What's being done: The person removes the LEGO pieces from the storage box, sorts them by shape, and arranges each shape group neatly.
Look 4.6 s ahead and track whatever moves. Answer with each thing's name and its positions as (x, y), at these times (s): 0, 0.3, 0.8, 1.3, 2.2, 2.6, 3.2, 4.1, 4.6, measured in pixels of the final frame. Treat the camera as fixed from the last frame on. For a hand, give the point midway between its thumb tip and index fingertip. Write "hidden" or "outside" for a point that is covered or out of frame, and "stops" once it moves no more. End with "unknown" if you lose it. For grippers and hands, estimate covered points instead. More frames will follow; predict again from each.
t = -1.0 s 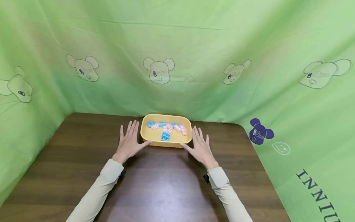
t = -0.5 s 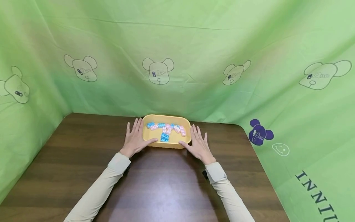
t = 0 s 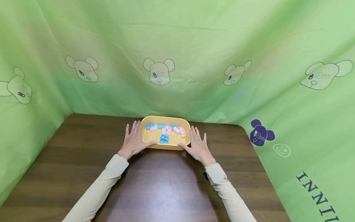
yellow storage box: (165, 133) (162, 135) (156, 141) (145, 150) (132, 161) stops
pink LEGO brick: (176, 130) (176, 130) (176, 130) (176, 130) (176, 130) (176, 130) (176, 130) (141, 158) (142, 157)
left hand: (158, 132) (154, 135) (146, 142) (135, 151) unknown
right hand: (194, 135) (192, 138) (185, 144) (177, 153) (165, 165) (166, 162) (162, 152) (158, 156) (157, 154)

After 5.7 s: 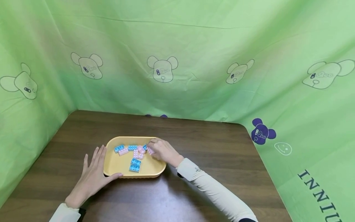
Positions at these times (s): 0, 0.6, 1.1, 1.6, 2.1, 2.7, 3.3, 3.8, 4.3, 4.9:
pink LEGO brick: (150, 150) (155, 147) (164, 144) (172, 146) (172, 149) stops
right hand: (158, 151) (163, 149) (172, 145) (179, 145) (180, 150) (181, 152) (181, 150) (180, 141) (170, 139) (157, 143)

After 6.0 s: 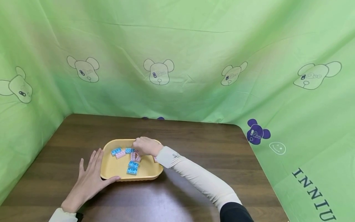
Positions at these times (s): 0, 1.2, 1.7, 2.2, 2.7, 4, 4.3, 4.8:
pink LEGO brick: (137, 152) (137, 153) (137, 152) hidden hidden (144, 146) (149, 144) (158, 144)

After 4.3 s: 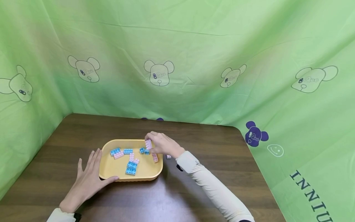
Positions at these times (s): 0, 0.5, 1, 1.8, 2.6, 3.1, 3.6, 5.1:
pink LEGO brick: (149, 144) (157, 144) (168, 147) (174, 154) stops
right hand: (157, 146) (166, 145) (176, 148) (183, 155) (182, 153) (176, 144) (161, 140) (136, 150)

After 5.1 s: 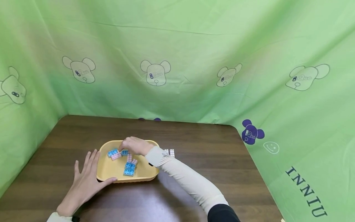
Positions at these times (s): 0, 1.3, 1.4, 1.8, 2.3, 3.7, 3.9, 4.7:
blue LEGO brick: (125, 153) (125, 154) (125, 154) (125, 155) hidden (143, 144) (147, 143) (169, 142)

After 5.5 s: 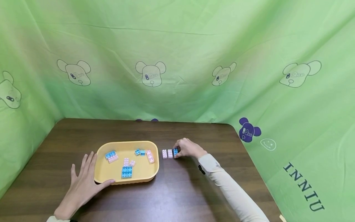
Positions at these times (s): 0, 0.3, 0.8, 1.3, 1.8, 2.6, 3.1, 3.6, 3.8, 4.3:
right hand: (184, 153) (184, 154) (183, 153) (179, 144) (164, 139) (138, 148) (129, 152) (121, 157) stops

